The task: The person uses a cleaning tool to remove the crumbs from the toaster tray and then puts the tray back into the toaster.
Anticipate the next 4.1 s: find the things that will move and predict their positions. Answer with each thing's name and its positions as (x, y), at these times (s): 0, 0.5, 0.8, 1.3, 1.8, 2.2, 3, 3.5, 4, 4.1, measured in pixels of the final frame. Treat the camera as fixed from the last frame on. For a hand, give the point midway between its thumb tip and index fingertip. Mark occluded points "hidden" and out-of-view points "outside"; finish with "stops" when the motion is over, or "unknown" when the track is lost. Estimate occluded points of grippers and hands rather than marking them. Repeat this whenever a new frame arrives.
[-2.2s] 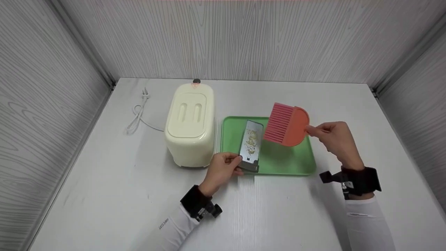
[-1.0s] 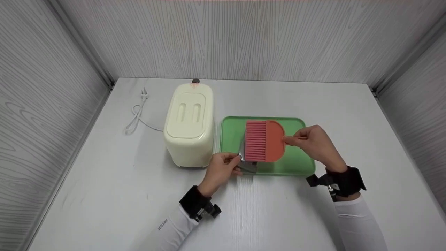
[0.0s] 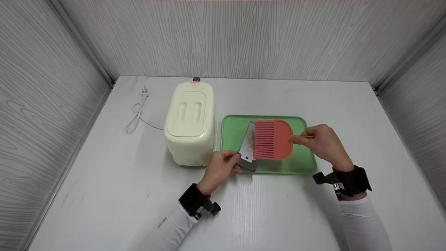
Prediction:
metal crumb tray with dark handle: (249, 146) (251, 146) (251, 146) (248, 147) (248, 159) (248, 159) (249, 146) (250, 147) (247, 148) (246, 149)
orange hand brush with pink bristles: (275, 139) (279, 135) (283, 129) (276, 131) (267, 138) (267, 138) (276, 133) (281, 129) (273, 137) (271, 139)
right hand: (292, 140) (294, 136) (298, 130) (292, 133) (283, 138) (283, 139) (292, 134) (296, 130) (288, 136) (286, 138)

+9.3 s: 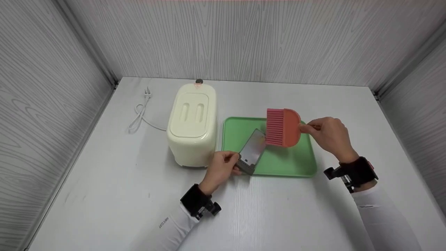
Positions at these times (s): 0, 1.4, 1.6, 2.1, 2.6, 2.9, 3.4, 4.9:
orange hand brush with pink bristles: (285, 128) (278, 131) (279, 131) (285, 132) (291, 131) (294, 128) (283, 127) (270, 142)
right hand: (297, 126) (290, 127) (292, 128) (298, 128) (304, 127) (308, 125) (297, 125) (284, 137)

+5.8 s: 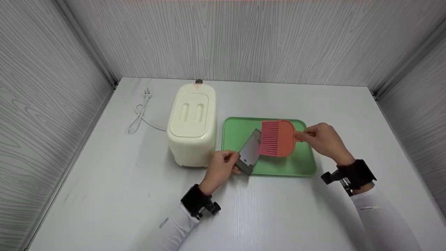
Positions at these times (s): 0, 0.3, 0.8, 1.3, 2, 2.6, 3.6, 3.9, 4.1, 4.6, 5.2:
orange hand brush with pink bristles: (279, 138) (282, 135) (285, 131) (291, 129) (283, 122) (274, 127) (282, 128) (285, 129) (286, 129) (292, 127) (280, 128)
right hand: (293, 135) (294, 132) (298, 130) (303, 127) (296, 122) (288, 125) (295, 126) (297, 127) (298, 127) (304, 125) (295, 128)

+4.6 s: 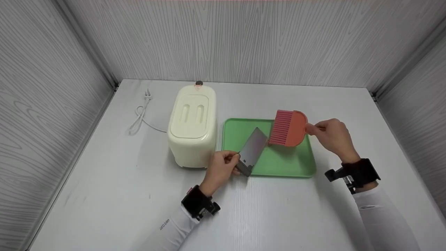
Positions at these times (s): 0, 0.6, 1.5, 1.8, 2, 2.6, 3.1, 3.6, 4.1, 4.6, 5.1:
metal crumb tray with dark handle: (252, 151) (250, 151) (247, 156) (247, 152) (247, 151) (250, 150) (250, 151) (244, 155) (243, 156) (246, 154) (248, 151)
orange hand brush with pink bristles: (291, 128) (280, 129) (270, 141) (272, 144) (274, 145) (282, 140) (281, 133) (269, 144) (267, 147) (271, 145) (275, 141)
right hand: (303, 126) (295, 129) (286, 141) (288, 141) (290, 141) (296, 135) (295, 131) (284, 139) (282, 142) (285, 141) (288, 139)

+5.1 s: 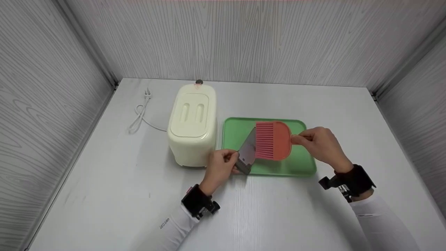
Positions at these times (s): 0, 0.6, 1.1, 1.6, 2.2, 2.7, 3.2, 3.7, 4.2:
orange hand brush with pink bristles: (275, 140) (278, 135) (281, 132) (285, 128) (291, 126) (287, 122) (281, 122) (281, 127) (283, 129)
right hand: (288, 138) (292, 135) (294, 133) (297, 131) (302, 128) (300, 126) (294, 125) (293, 131) (296, 132)

